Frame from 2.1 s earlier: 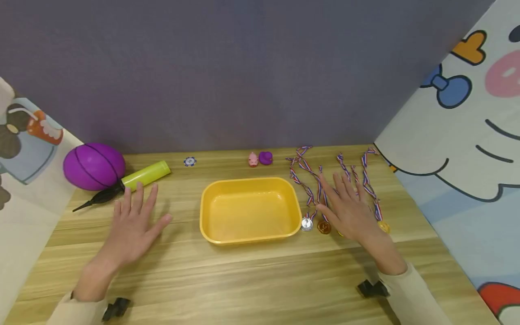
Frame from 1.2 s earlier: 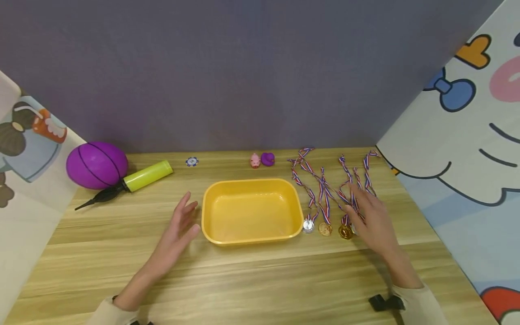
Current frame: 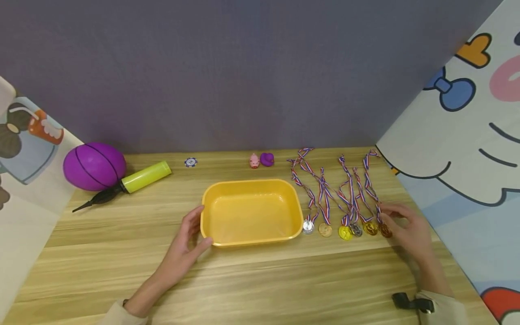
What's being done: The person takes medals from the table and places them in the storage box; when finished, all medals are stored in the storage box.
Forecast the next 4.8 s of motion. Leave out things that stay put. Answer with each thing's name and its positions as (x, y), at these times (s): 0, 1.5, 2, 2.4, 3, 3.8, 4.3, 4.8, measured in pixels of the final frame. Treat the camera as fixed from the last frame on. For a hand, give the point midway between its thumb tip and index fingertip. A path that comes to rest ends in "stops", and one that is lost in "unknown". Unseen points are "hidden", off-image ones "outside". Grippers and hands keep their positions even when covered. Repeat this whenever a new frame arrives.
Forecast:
bronze medal with striped ribbon: (385, 229) (383, 224) (384, 218) (388, 209) (391, 184) (411, 136) (421, 108) (393, 98)
right hand: (386, 213) (390, 228) (389, 221) (396, 213) (397, 185) (419, 136) (428, 105) (399, 98)

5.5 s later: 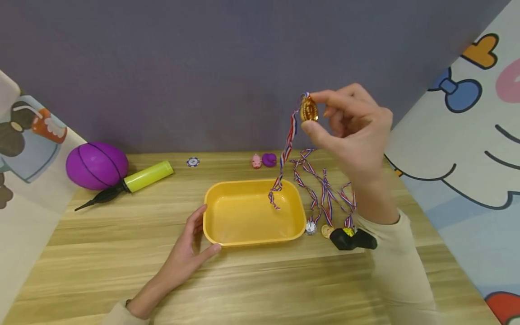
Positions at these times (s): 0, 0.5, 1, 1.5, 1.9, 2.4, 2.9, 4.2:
bronze medal with striped ribbon: (309, 110) (260, 163) (238, 198) (230, 218) (224, 226) stops
right hand: (313, 110) (261, 163) (237, 201) (224, 223) (220, 230) (228, 226) (250, 218) (323, 212)

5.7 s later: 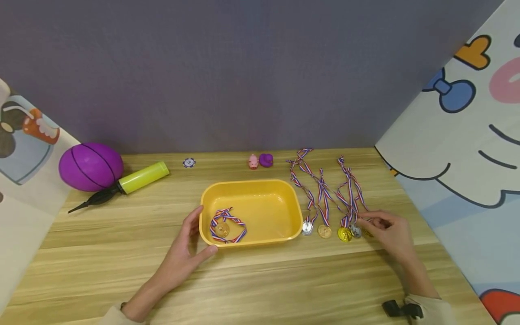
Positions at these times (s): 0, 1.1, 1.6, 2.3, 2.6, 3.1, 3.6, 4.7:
gold medal with striped ribbon: hidden (375, 222) (375, 220) (375, 220) (382, 213) (389, 206) (401, 199) (407, 165)
right hand: (364, 222) (380, 220) (384, 220) (381, 223) (389, 218) (396, 210) (409, 202) (415, 166)

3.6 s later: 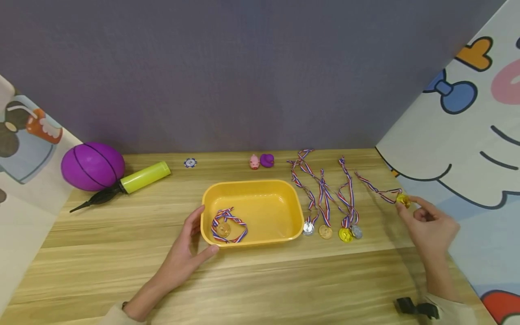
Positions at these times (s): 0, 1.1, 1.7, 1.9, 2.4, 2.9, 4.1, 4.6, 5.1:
gold medal with striped ribbon: (402, 200) (408, 166) (378, 162) (364, 162) (320, 159) (263, 187) (240, 219) (241, 223) (239, 224)
right hand: (410, 203) (416, 167) (384, 162) (370, 163) (324, 162) (265, 188) (239, 223) (238, 229) (242, 221)

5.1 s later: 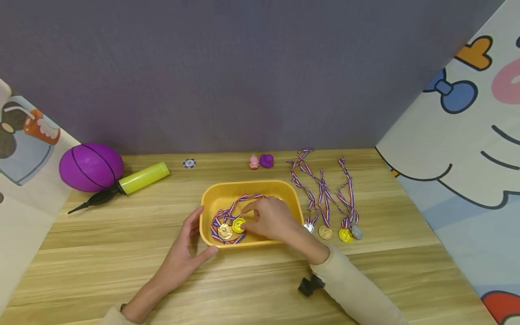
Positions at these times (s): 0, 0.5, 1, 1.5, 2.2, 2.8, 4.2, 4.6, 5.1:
silver medal with striped ribbon: (357, 233) (357, 233) (357, 233) (357, 233) (357, 233) (357, 233) (363, 224) (365, 226) (366, 226)
right hand: (242, 222) (256, 215) (281, 208) (303, 210) (328, 214) (349, 217) (367, 222) (368, 227) (368, 226)

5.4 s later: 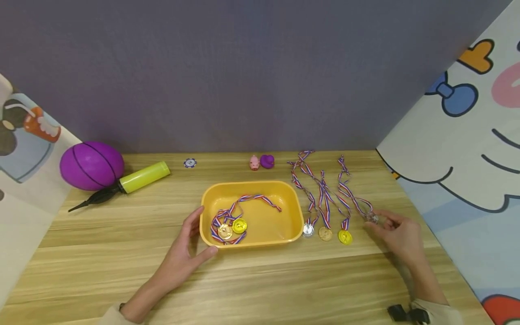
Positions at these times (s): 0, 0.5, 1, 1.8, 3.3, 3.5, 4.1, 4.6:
silver medal with striped ribbon: (373, 219) (384, 207) (395, 181) (405, 148) (348, 132) (346, 129) (287, 169) (264, 196)
right hand: (373, 220) (386, 209) (398, 182) (408, 147) (351, 131) (347, 129) (286, 170) (262, 199)

